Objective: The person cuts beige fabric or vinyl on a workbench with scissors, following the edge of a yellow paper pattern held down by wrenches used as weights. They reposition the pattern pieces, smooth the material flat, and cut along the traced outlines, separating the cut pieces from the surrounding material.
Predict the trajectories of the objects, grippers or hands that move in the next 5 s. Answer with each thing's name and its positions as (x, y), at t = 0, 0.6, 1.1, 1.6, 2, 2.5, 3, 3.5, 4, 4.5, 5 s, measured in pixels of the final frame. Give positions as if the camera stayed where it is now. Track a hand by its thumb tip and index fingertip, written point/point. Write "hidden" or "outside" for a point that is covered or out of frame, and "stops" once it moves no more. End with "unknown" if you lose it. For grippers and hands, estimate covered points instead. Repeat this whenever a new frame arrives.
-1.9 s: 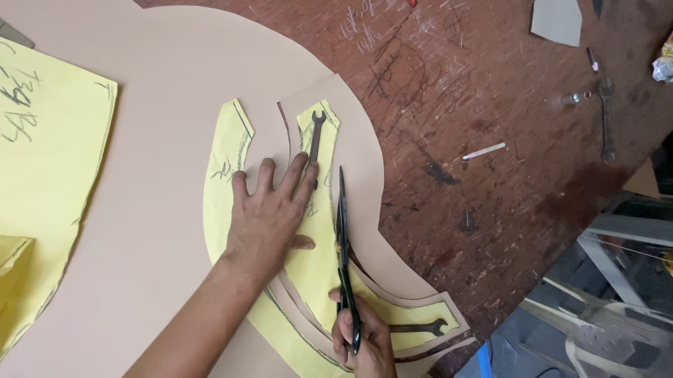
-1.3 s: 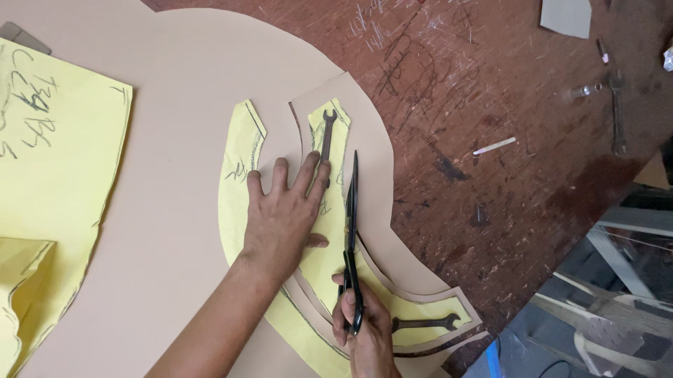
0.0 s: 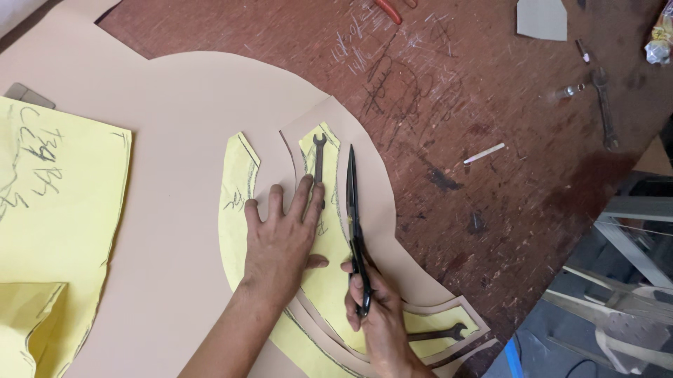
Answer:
black tailor scissors: (354, 223) (389, 206) (390, 191) (387, 180) (379, 166) (453, 242) (549, 287) (556, 306) (545, 185) (542, 105) (563, 108)
dark open-end wrench: (429, 335) (429, 335) (429, 335) (429, 335) (429, 335) (429, 335) (429, 335) (429, 335) (429, 335) (425, 321) (435, 334)
beige vinyl offcut strip: (384, 247) (384, 247) (384, 247) (384, 247) (384, 247) (384, 247) (483, 202) outside outside stops
white marking pencil: (485, 153) (485, 153) (485, 153) (485, 153) (485, 153) (485, 153) (485, 153) (485, 153) (485, 153) (485, 153) (475, 143)
left hand: (320, 268)/(317, 180) (337, 220)/(313, 141) (336, 220)/(313, 138) (338, 221)/(316, 140) (339, 220)/(318, 139) (359, 217)/(340, 137) (469, 235)/(467, 220) outside (375, 372)/(364, 350) (415, 335)/(407, 302) (406, 328)/(405, 326)
right hand: (355, 275)/(341, 270) (412, 250)/(394, 248) (416, 240)/(402, 230) (410, 227)/(398, 220) (399, 215)/(389, 207) (478, 298)/(464, 283) (557, 350)/(542, 331) (541, 335)/(526, 318) (524, 211)/(529, 191) (523, 146)/(532, 125) (451, 138)/(446, 124)

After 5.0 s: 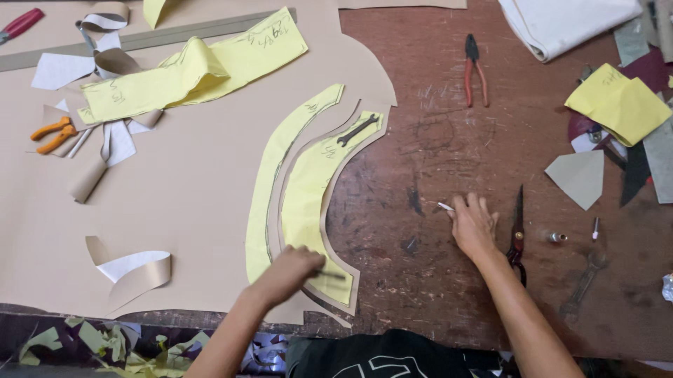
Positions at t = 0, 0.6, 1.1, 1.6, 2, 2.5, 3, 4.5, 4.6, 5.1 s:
dark open-end wrench: (357, 130) (357, 130) (357, 130) (357, 130) (348, 173) (291, 151) (292, 172) stops
dark open-end wrench: (319, 273) (214, 227) stops
wide curved yellow paper pattern: (303, 200) (303, 200) (324, 214) (366, 265) (354, 259) (351, 252) (455, 297) (463, 168) stops
curved beige vinyl panel: (324, 205) (324, 205) (346, 216) (383, 251) (372, 244) (368, 241) (532, 252) (419, 205) (418, 212) (406, 207)
white marking pencil: (448, 208) hidden hidden (487, 274) (483, 327) (476, 328) outside (494, 261) (491, 274) (485, 228)
left hand: (309, 268)/(310, 267) (279, 220)/(272, 195) (346, 248)/(333, 206) (359, 251)/(370, 227) (331, 183)/(349, 182) (298, 180)/(311, 167) (477, 292)/(485, 276) (411, 218)/(398, 179) (410, 217)/(392, 180) (384, 250)/(388, 216)
right hand: (449, 214)/(454, 203) (362, 271)/(367, 257) (378, 291)/(386, 290) (474, 278)/(471, 267) (460, 321)/(479, 310) (452, 325)/(467, 320) (558, 296)/(587, 249) (467, 254)/(478, 244) (464, 265)/(472, 256) (457, 226)/(488, 215)

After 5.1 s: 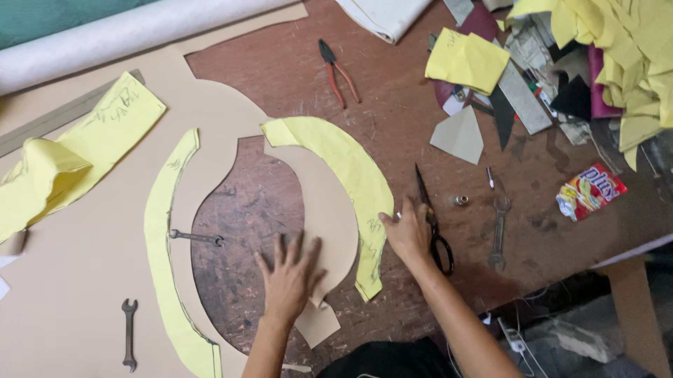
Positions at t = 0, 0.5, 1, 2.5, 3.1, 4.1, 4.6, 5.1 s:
wide curved yellow paper pattern: (355, 170) (355, 173) (350, 170) (347, 204) (348, 199) (347, 201) stops
curved beige vinyl panel: (330, 220) (342, 221) (342, 225) (340, 232) (327, 218) stops
white marking pencil: (400, 216) hidden hidden (357, 336) hidden (402, 270) (399, 270) (396, 270)
left hand: (322, 273)/(314, 238) (361, 307)/(347, 267) (350, 270)/(337, 230) (356, 247)/(336, 210) (354, 243)/(336, 205) (353, 252)/(336, 209) (357, 286)/(346, 239) (343, 340)/(343, 289)
right hand: (383, 219)/(406, 197) (377, 221)/(404, 194) (378, 232)/(393, 197) (346, 341)/(349, 328) (370, 277)/(378, 241) (381, 270)/(389, 242) (372, 281)/(381, 247) (373, 281)/(382, 245)

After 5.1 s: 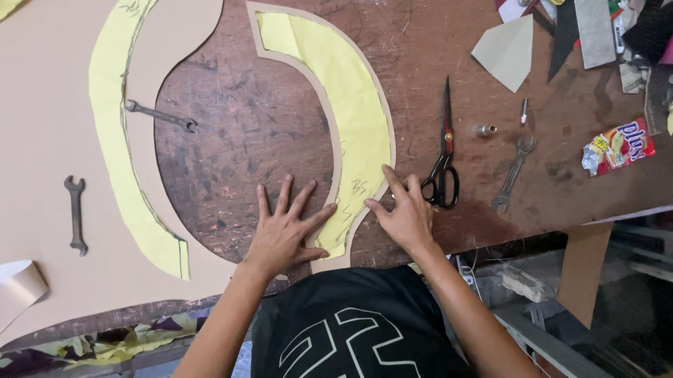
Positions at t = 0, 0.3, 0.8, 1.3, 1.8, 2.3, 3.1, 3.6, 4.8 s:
wide curved yellow paper pattern: (357, 105) (357, 105) (357, 105) (357, 105) (357, 105) (357, 105) (357, 105) (357, 105) (356, 85)
white marking pencil: (394, 196) (401, 195) (398, 184) hidden hidden hidden hidden hidden (392, 219)
left hand: (326, 257)/(334, 206) (326, 257)/(334, 205) (326, 255)/(334, 203) (352, 166)/(347, 126) (326, 86)/(294, 44) (324, 86)/(286, 41) (353, 175)/(338, 127) (350, 169)/(337, 120) (337, 225)/(343, 176)
right hand: (367, 204)/(385, 167) (371, 196)/(392, 161) (374, 184)/(388, 152) (363, 170)/(379, 132) (362, 182)/(380, 145) (364, 192)/(385, 149) (368, 190)/(384, 154) (365, 193)/(384, 154) (373, 222)/(385, 188)

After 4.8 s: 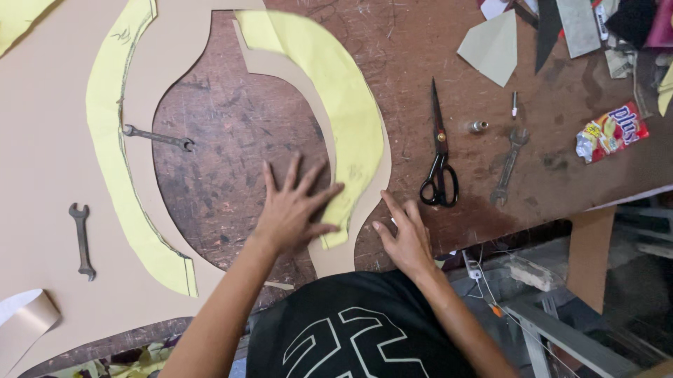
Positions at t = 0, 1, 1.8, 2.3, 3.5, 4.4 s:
wide curved yellow paper pattern: (347, 94) (320, 61) (320, 61) (320, 61) (320, 61) (322, 21)
white marking pencil: (394, 222) (353, 261) (340, 254) (346, 249) (403, 245) hidden
left hand: (340, 232)/(342, 183) (331, 271)/(334, 227) (332, 271)/(335, 225) (333, 272)/(335, 224) (318, 230)/(317, 196) (292, 55)/(290, 39)
right hand: (375, 226)/(384, 191) (349, 264)/(345, 253) (344, 253)/(342, 251) (350, 249)/(350, 246) (406, 249)/(396, 238) (376, 206)/(376, 199)

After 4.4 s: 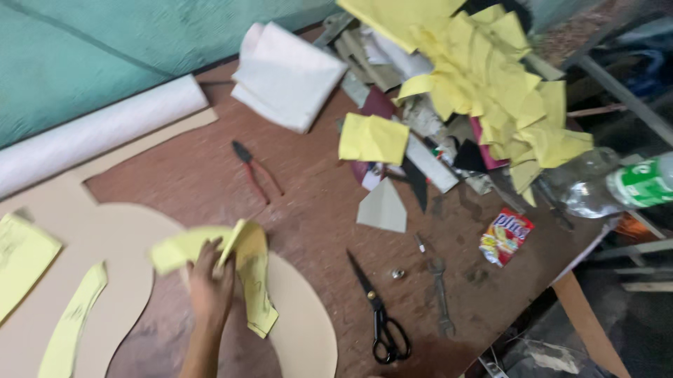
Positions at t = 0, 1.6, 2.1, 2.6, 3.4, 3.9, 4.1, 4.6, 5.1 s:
curved beige vinyl panel: (303, 320) (275, 299) (295, 317) outside outside outside outside outside outside
white marking pencil: hidden hidden (430, 207) (373, 270) outside outside outside outside outside
left hand: (231, 263)/(226, 251) (325, 308)/(303, 293) outside/(314, 368) outside outside outside outside outside outside
right hand: (349, 363)/(348, 353) (486, 67)/(491, 66) (411, 203)/(409, 191) outside/(330, 363) outside outside outside outside outside

